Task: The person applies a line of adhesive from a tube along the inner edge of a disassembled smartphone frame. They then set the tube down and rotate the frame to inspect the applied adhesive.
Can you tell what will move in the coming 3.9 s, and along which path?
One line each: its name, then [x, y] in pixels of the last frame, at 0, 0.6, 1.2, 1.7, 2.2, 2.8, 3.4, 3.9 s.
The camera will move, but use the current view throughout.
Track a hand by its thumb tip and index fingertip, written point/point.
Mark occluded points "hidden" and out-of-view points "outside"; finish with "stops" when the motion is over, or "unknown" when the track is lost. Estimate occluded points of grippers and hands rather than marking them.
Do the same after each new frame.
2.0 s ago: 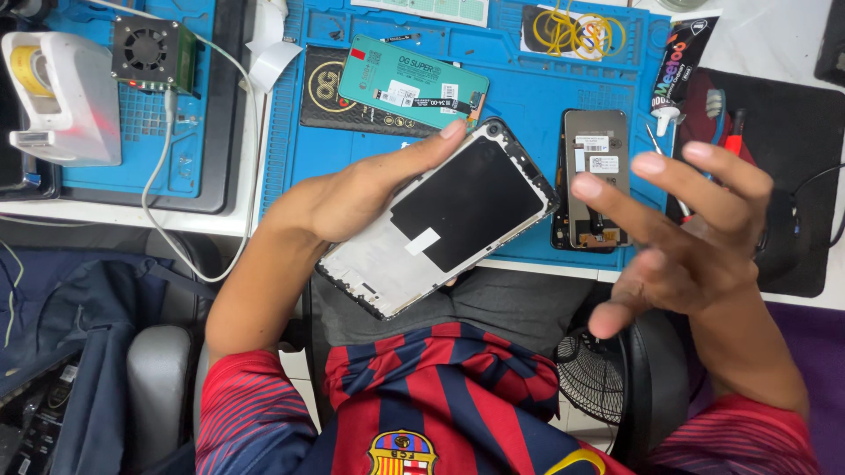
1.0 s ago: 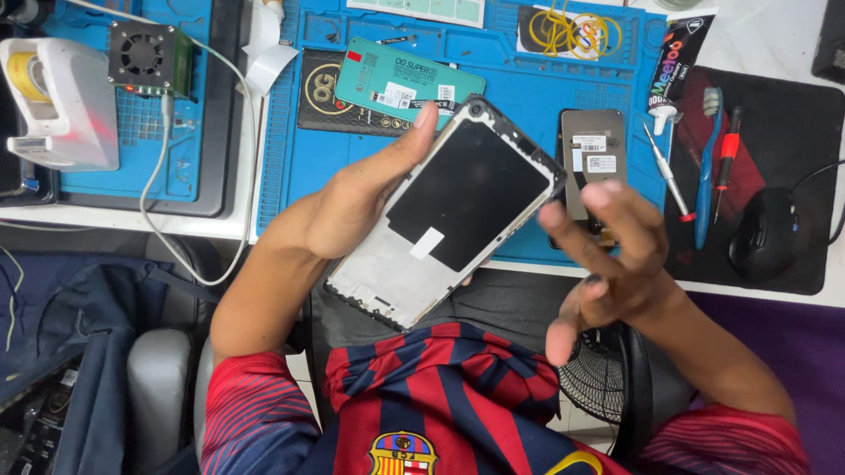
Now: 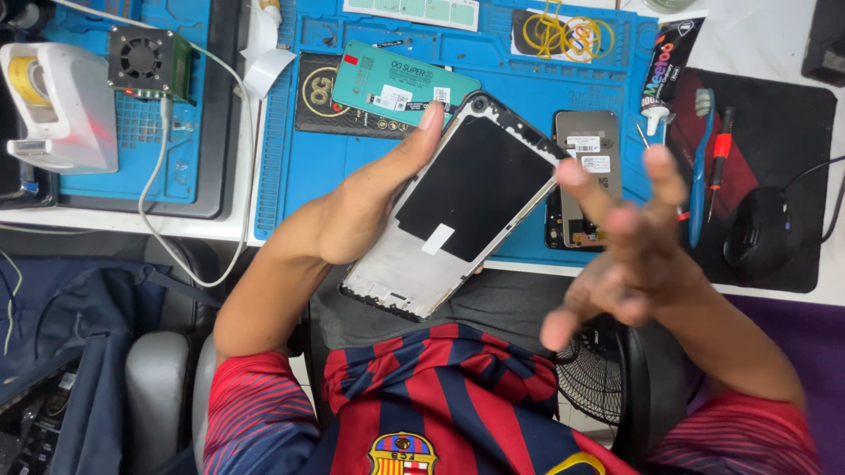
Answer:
black and silver smartphone frame: [453, 207] [474, 172] [481, 193] [477, 188] [485, 209] [490, 208] [510, 220] [526, 204]
left hand: [426, 110]/[501, 124] [423, 62]/[521, 91] [426, 86]/[536, 129] [419, 85]/[526, 117] [435, 108]/[536, 133] [406, 85]/[541, 136] [433, 100]/[563, 140] [461, 136]/[566, 154]
right hand: [551, 349]/[618, 312] [516, 366]/[560, 322] [599, 327]/[760, 268] [578, 440]/[680, 397] [606, 320]/[811, 241] [667, 225]/[713, 169] [650, 159]/[715, 53] [644, 128]/[714, 50]

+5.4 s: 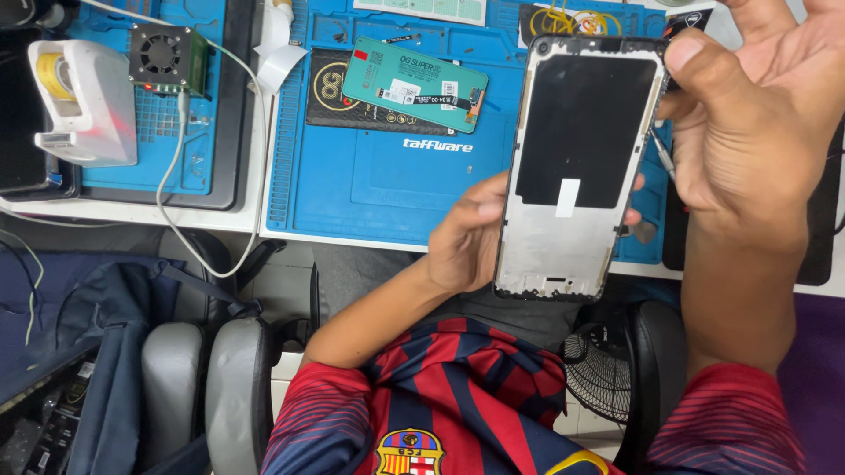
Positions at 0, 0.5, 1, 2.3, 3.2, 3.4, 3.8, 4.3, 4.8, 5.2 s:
black and silver smartphone frame: [581, 168] [513, 159] [486, 181] [480, 187] [483, 195] stops
left hand: [499, 196]/[584, 162] [343, 106]/[363, 131] [331, 118]/[332, 129] [442, 193]/[444, 180] [441, 204]/[446, 183] [421, 190]/[415, 177] [399, 240]/[388, 250] [462, 218]/[472, 220] [461, 167]/[472, 171] [461, 183]/[472, 188]
right hand: [686, 41]/outside [530, 65]/outside [434, 134]/[392, 47] [512, 213]/[494, 188] [536, 205]/[554, 144] [561, 201]/[575, 147] [582, 272]/[590, 266] [478, 226]/[482, 213] [481, 191]/[487, 180] [489, 199]/[495, 186]

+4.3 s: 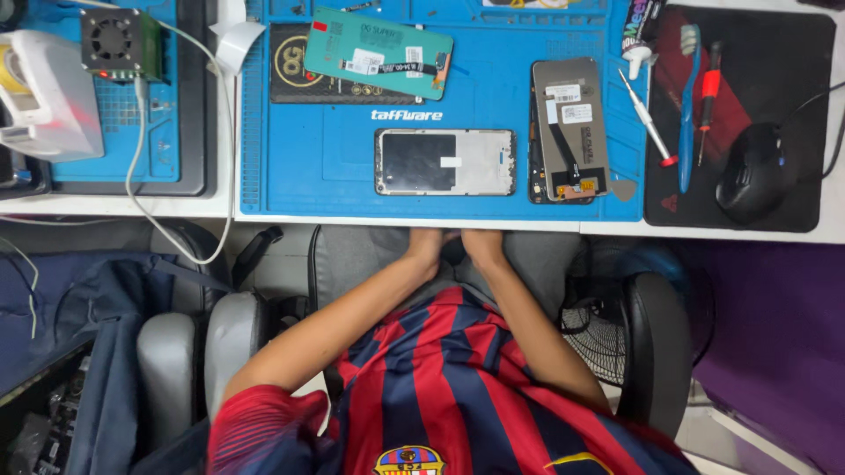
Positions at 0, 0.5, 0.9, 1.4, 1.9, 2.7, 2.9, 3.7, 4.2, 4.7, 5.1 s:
left hand: [439, 199]/[450, 200] [434, 145]/[447, 148] [437, 162]/[450, 166] [450, 279]/[460, 252] unknown
right hand: [457, 205]/[461, 191] [459, 168]/[465, 156] [468, 176]/[474, 162] [494, 290]/[477, 260] outside [499, 23]/[482, 10] [500, 28]/outside outside [567, 36]/outside [541, 34]/[551, 14] [559, 20]/[530, 16]

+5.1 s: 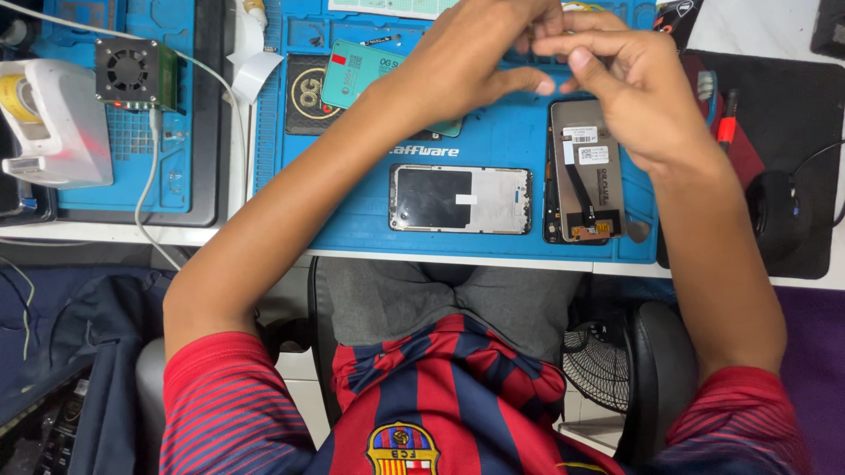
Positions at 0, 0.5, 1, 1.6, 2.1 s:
left hand: [537, 87]/[542, 26] [570, 42]/[574, 17] [583, 27]/[583, 17] [582, 4]/[586, 16] [537, 55]/[548, 20]
right hand: [568, 56]/[542, 52] [664, 12]/[553, 24] [696, 18]/[573, 27] [662, 39]/[578, 12] [557, 85]/[573, 75]

